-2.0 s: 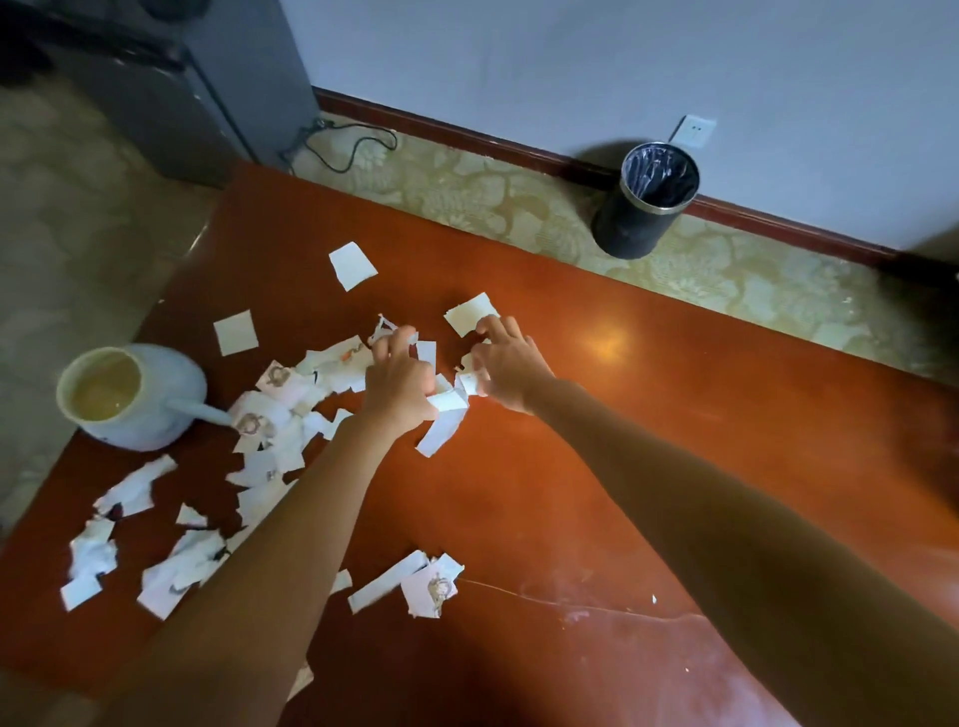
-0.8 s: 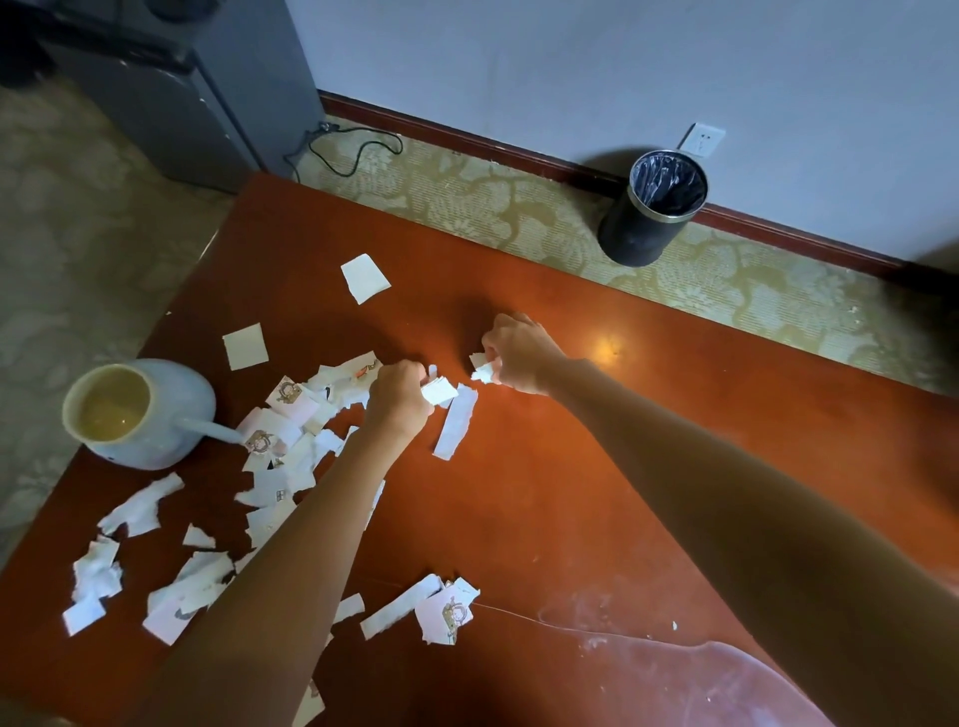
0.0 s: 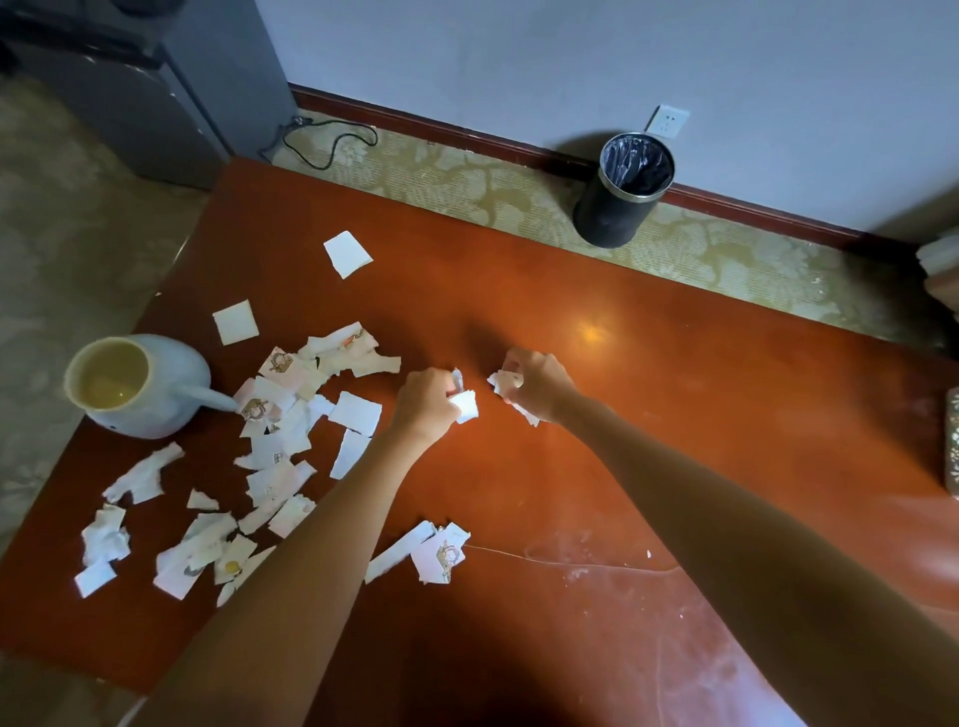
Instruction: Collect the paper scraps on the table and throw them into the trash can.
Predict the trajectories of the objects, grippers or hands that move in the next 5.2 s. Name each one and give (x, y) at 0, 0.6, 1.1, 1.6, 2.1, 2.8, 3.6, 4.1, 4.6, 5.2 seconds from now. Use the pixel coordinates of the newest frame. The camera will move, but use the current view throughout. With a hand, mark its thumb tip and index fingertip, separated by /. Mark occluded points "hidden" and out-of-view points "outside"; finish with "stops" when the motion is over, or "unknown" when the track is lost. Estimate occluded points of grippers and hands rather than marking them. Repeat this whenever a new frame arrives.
bunch of paper scraps: (462, 402) (418, 527) (412, 506) (515, 482) (874, 627) outside (797, 715) (797, 715) hidden hidden
bunch of paper scraps: (508, 390) (452, 534) (453, 527) (616, 522) outside outside outside outside hidden hidden
left hand: (453, 394)/(450, 378) (414, 567)/(398, 513) (397, 550)/(385, 521) (540, 540)/(530, 518) outside outside outside outside outside (573, 669)/(561, 635)
right hand: (507, 383)/(504, 376) (456, 563)/(440, 519) (475, 550)/(468, 537) (634, 560)/(632, 562) outside outside outside outside outside (678, 681)/(652, 679)

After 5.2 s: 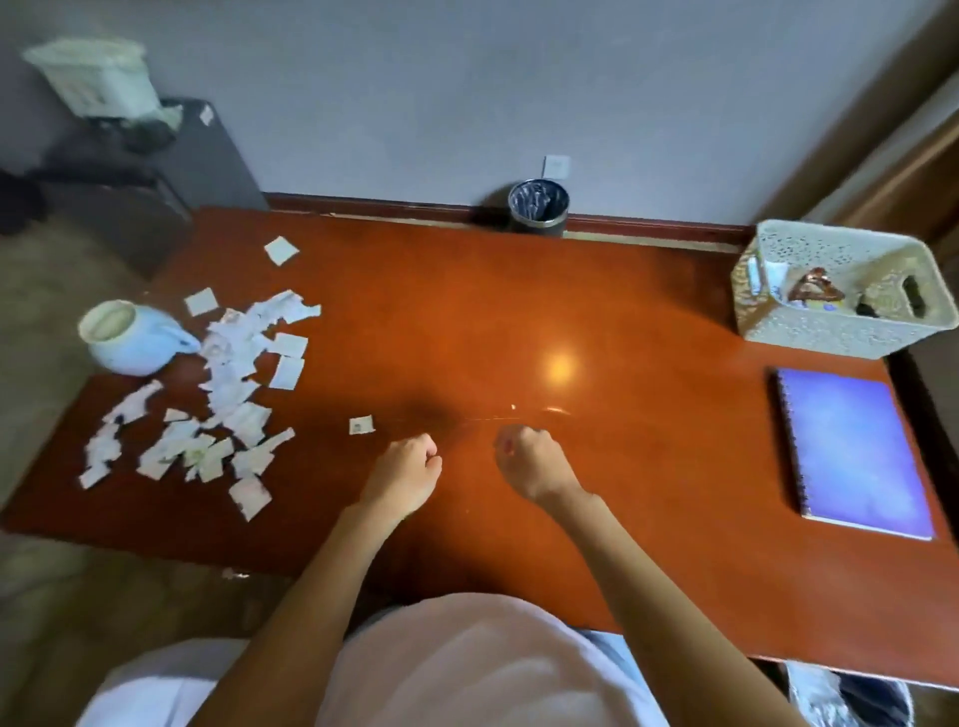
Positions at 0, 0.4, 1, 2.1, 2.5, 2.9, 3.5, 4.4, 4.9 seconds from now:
bunch of paper scraps: (189, 451) (189, 451) (189, 451) (215, 448) (227, 444) (226, 439) (230, 408) (299, 426) (330, 451)
bunch of paper scraps: (252, 438) (252, 438) (252, 438) (248, 440) (262, 444) (274, 440) (320, 410) (369, 412) (409, 425)
left hand: (435, 450)/(434, 443) (269, 479)/(231, 453) (276, 473)/(264, 472) (211, 449)/(206, 424) (225, 445)/(223, 418) (220, 441)/(219, 418) (231, 415)/(235, 401) (292, 435)/(292, 426) (336, 452)/(328, 450)
right hand: (511, 447)/(501, 460) (365, 447)/(353, 417) (378, 436)/(371, 409) (252, 451)/(249, 396) (262, 444)/(273, 414) (287, 425)/(288, 423) (321, 415)/(337, 409) (381, 423)/(385, 409) (424, 431)/(421, 424)

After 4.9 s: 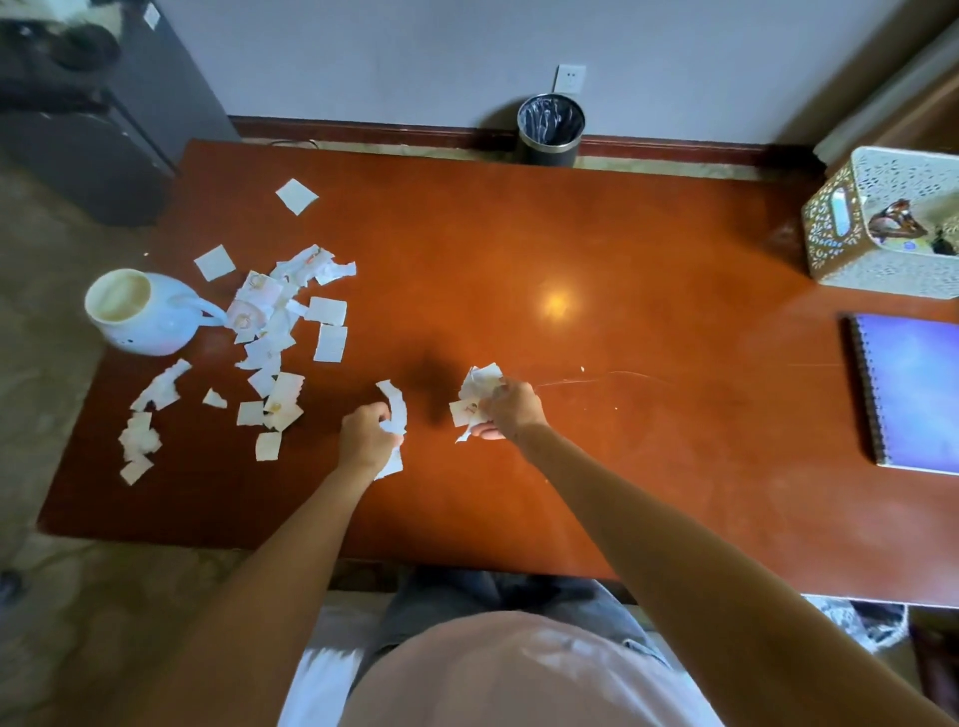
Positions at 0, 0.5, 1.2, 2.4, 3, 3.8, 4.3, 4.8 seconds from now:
bunch of paper scraps: (391, 429) (373, 445) (332, 417) (384, 432) (519, 356) outside (956, 589) (862, 578)
bunch of paper scraps: (475, 397) (478, 406) (438, 420) (437, 429) (586, 359) outside (934, 624) (844, 599)
left hand: (398, 430)/(388, 428) (384, 436)/(364, 421) (348, 406)/(324, 401) (389, 436)/(374, 406) (538, 357)/(539, 359) outside (946, 585)/(955, 592) (868, 577)/(861, 572)
right hand: (492, 402)/(484, 393) (498, 413)/(486, 401) (457, 420)/(447, 413) (452, 427)/(450, 412) (597, 375)/(596, 361) outside (942, 639)/(949, 633) (869, 609)/(860, 606)

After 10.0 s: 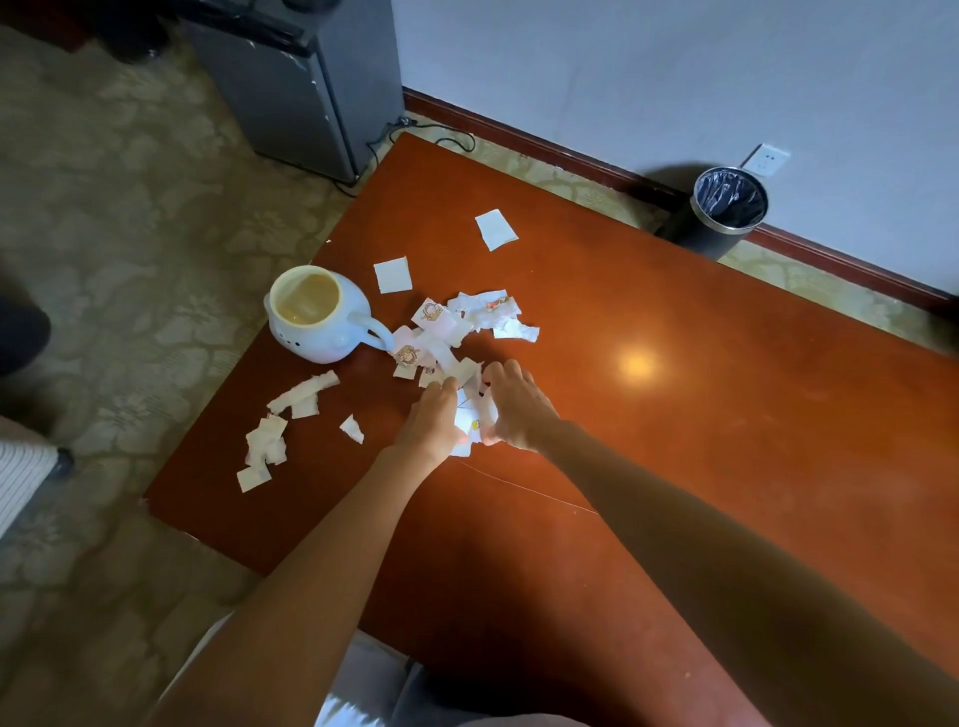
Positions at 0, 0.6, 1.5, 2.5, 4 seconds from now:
bunch of paper scraps: (462, 417) (464, 423) (476, 395) (429, 387) (483, 447)
bunch of paper scraps: (485, 408) (489, 412) (518, 434) (498, 424) (536, 449)
left hand: (464, 427)/(455, 378) (462, 427)/(452, 393) (483, 436)/(469, 369) (450, 395)/(429, 388) (481, 458)/(471, 421)
right hand: (482, 435)/(484, 379) (488, 429)/(495, 412) (517, 431)/(519, 423) (506, 423)/(516, 409) (537, 460)/(543, 429)

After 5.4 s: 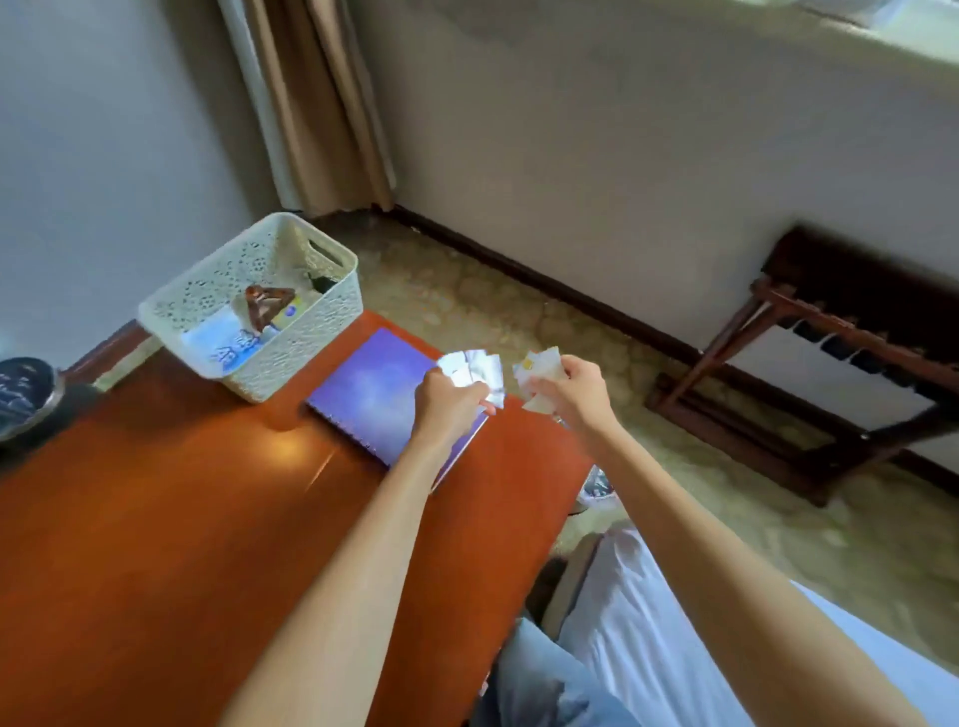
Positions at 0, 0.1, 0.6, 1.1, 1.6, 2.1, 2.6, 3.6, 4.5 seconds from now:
bunch of paper scraps: (474, 375) (521, 353) (591, 401) (580, 450) (575, 459) (575, 459) hidden hidden hidden
bunch of paper scraps: (538, 376) (585, 349) (636, 403) (609, 451) (592, 454) (592, 454) hidden hidden hidden
left hand: (479, 389)/(479, 379) (529, 358)/(534, 351) (602, 390)/(597, 390) (581, 433)/(579, 435) (583, 420)/(592, 426) (566, 288)/(568, 287) (170, 523)/(183, 502) outside outside
right hand: (527, 386)/(539, 386) (579, 355)/(592, 356) (640, 404)/(648, 403) (617, 450)/(611, 449) (618, 437)/(611, 434) (632, 300)/(623, 302) (280, 439)/(270, 433) outside outside

